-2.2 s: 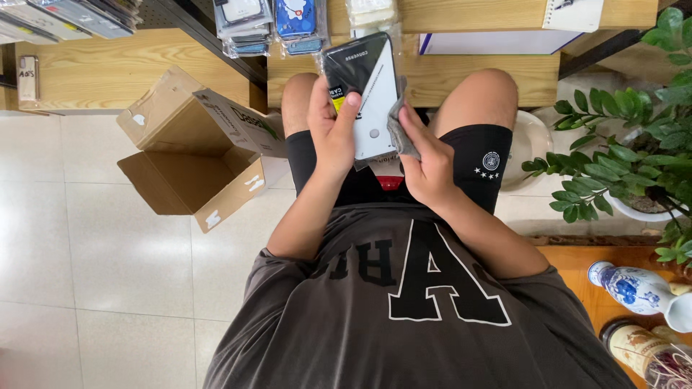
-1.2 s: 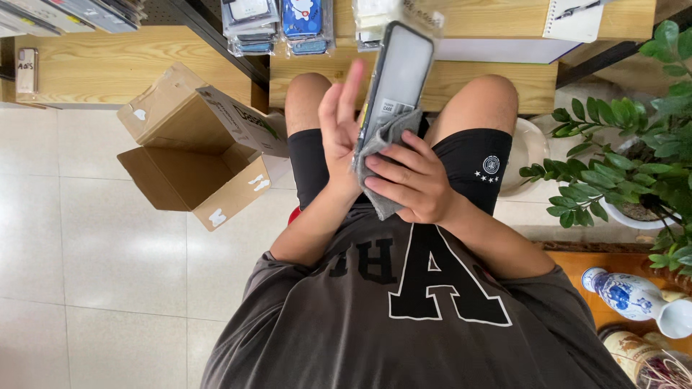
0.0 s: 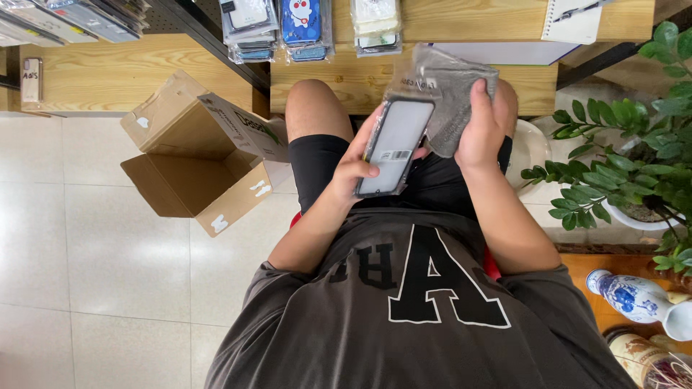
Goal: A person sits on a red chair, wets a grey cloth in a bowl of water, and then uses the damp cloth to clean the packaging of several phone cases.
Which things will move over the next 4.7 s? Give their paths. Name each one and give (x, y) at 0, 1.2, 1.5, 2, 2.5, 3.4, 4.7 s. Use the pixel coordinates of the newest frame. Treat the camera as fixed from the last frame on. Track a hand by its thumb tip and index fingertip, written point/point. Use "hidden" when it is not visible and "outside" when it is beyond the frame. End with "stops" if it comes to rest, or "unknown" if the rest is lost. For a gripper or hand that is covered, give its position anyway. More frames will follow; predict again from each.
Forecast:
grey cloth: (454, 92) (435, 146) (451, 76) (454, 71) (441, 84) (398, 147) (439, 113)
packaged black and pale blue phone case: (395, 143) (432, 63) (459, 4) outside (470, 5) (471, 10) (471, 10)
packaged clear A11 phone case: (375, 8) (375, 8) (375, 8) (375, 8) (375, 8) outside (392, 108)
left hand: (378, 175)/(390, 107) (391, 132)/(385, 101) (382, 184)/(389, 174) (313, 280)/(317, 276) (350, 138)/(353, 135) (360, 8)/(352, 38) (381, 133)/(381, 109)
right hand: (478, 88)/(463, 76) (456, 115)/(452, 121) (478, 39)/(471, 47) (478, 44)/(481, 40) (464, 49)/(465, 44) (405, 128)/(404, 131) (443, 118)/(460, 96)

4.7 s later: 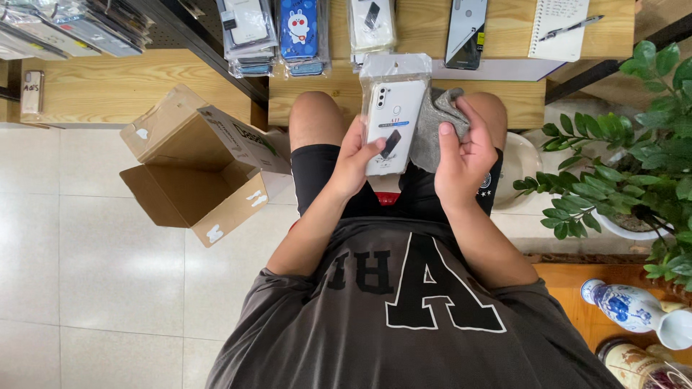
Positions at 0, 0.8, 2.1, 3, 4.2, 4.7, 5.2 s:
grey cloth: (439, 125) (386, 108) (398, 136) (411, 119) (493, 69) (412, 45) (436, 23)
packaged clear A11 phone case: (393, 121) (383, 135) (387, 153) (398, 126) (404, 91) (400, 108) (391, 87)
left hand: (382, 144)/(382, 122) (340, 133)/(386, 116) (358, 155)/(394, 140) (364, 128)/(408, 123) (392, 92)/(401, 56) (401, 116)/(402, 99) (376, 83)/(375, 49)
right hand: (442, 130)/(459, 109) (361, 164)/(351, 131) (377, 187)/(371, 159) (380, 169)/(381, 131) (524, 73)/(520, 47) (400, 83)/(386, 54) (441, 56)/(444, 13)

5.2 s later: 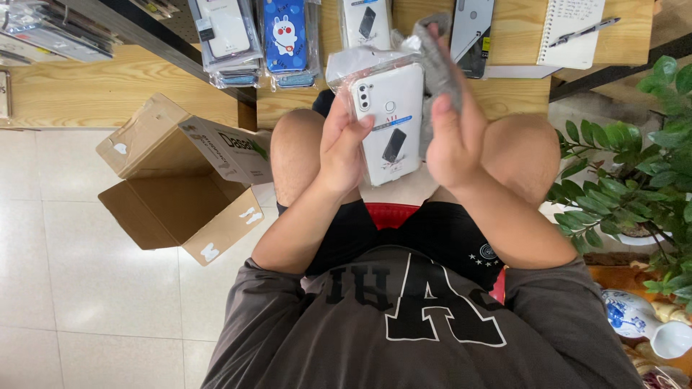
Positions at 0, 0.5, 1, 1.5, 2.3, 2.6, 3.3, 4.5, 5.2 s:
grey cloth: (438, 63) (391, 136) (408, 159) (402, 101) (370, 102) (382, 117) (412, 97) (363, 151) (428, 34)
packaged clear A11 phone case: (387, 119) (337, 85) (338, 92) (376, 106) (333, 46) (310, 42) (344, 51) (361, 94) (391, 129)
left hand: (370, 120)/(369, 78) (316, 87)/(299, 44) (304, 97)/(320, 32) (366, 102)/(390, 47) (315, 40)/outside (265, 36)/outside (333, 67)/(301, 19) (304, 106)/(409, 102) (379, 142)/(408, 81)
right hand: (444, 101)/(447, 49) (392, 147)/(393, 110) (415, 154)/(408, 125) (417, 110)/(413, 65) (365, 146)/(350, 124) (390, 120)/(377, 97) (430, 90)/(418, 75) (350, 206)/(327, 198) (423, 82)/(416, 34)

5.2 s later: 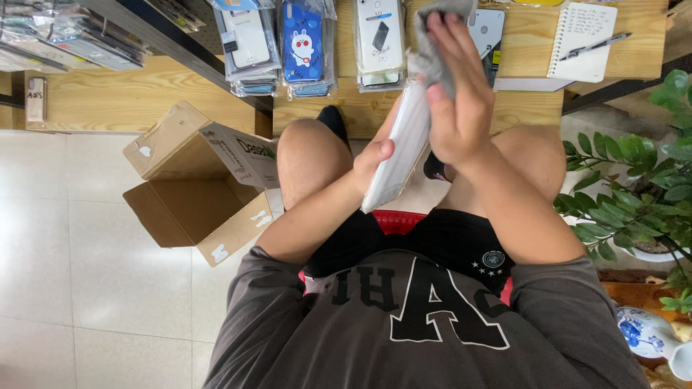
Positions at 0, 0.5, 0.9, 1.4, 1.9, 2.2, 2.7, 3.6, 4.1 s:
grey cloth: (438, 45) (428, 109) (409, 80) (456, 65) (410, 125) (419, 116) (451, 77) (420, 183) (406, 185)
packaged clear A11 phone case: (402, 135) (374, 100) (386, 139) (406, 130) (378, 77) (379, 74) (377, 58) (400, 59) (449, 95)
left hand: (390, 147)/(419, 90) (337, 87)/(371, 45) (369, 130)/(397, 89) (391, 147)/(407, 70) (412, 83)/(373, 25) (401, 80)/(379, 37) (368, 73)/(373, 39) (365, 71)/(390, 26) (436, 76)/(436, 66)
right hand: (433, 90)/(427, 45) (427, 172)/(414, 111) (388, 142)/(372, 106) (478, 62)/(457, 57) (417, 108)/(403, 114) (416, 107)/(416, 114) (476, 71)/(467, 62) (443, 168)/(434, 157) (411, 184)/(415, 191)

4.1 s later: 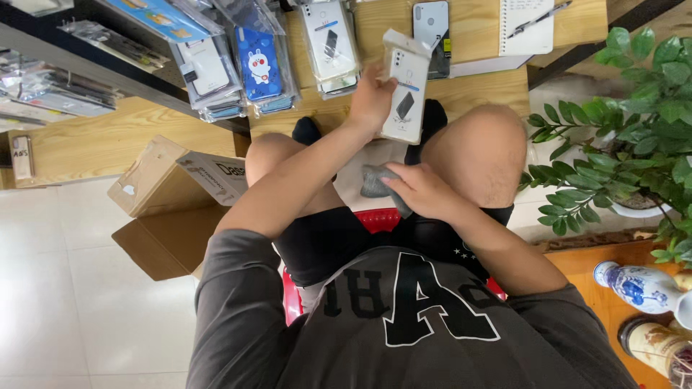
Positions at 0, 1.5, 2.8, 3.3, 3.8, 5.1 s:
grey cloth: (383, 184) (375, 187) (389, 186) (406, 182) (430, 126) (363, 210)
packaged clear A11 phone case: (404, 92) (426, 45) (432, 46) stops
packaged clear A11 phone case: (330, 39) (330, 39) (340, 113) (365, 138) (358, 131) (305, 143)
left hand: (393, 76)/(392, 66) (433, 99)/(438, 51) (358, 170)/(340, 144) (358, 165)/(351, 119) (355, 157)/(348, 110) (291, 149)/(299, 96)
right hand: (386, 182)/(392, 188) (390, 196)/(373, 188) (409, 166)/(392, 162) (410, 175)/(396, 164) (447, 133)/(449, 112) (381, 218)/(372, 193)

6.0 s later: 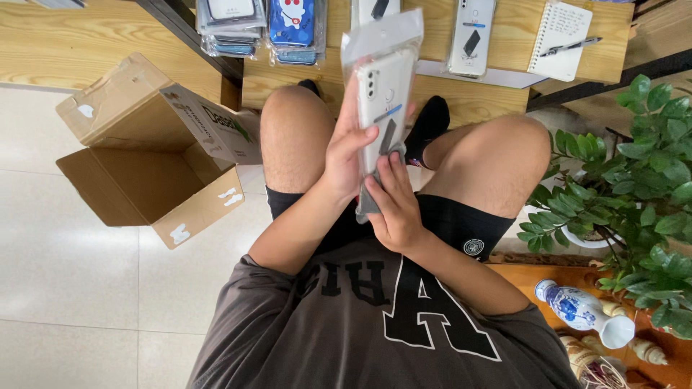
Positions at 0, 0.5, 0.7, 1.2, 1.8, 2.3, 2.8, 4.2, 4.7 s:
grey cloth: (376, 189) (444, 117) (425, 134) (457, 118) (397, 163) (453, 129) (508, 128) (450, 139) (474, 128)
packaged clear A11 phone case: (383, 113) (415, 141) (414, 146) (405, 155) (359, 102) (386, 100) (434, 126) (383, 116) (383, 87)
left hand: (376, 130)/(363, 68) (405, 178)/(432, 130) (409, 177)/(430, 135) (404, 164)/(407, 126) (350, 93)/(335, 68) (377, 120)/(376, 108) (362, 171)/(375, 109) (315, 83)/(390, 77) (346, 137)/(369, 59)
right hand: (370, 206)/(368, 180) (419, 181)/(421, 128) (379, 189)/(374, 145) (456, 125)/(443, 94) (397, 165)/(405, 132) (459, 127)/(473, 105) (504, 115)/(495, 107) (459, 154)/(445, 146) (473, 163)/(480, 135)

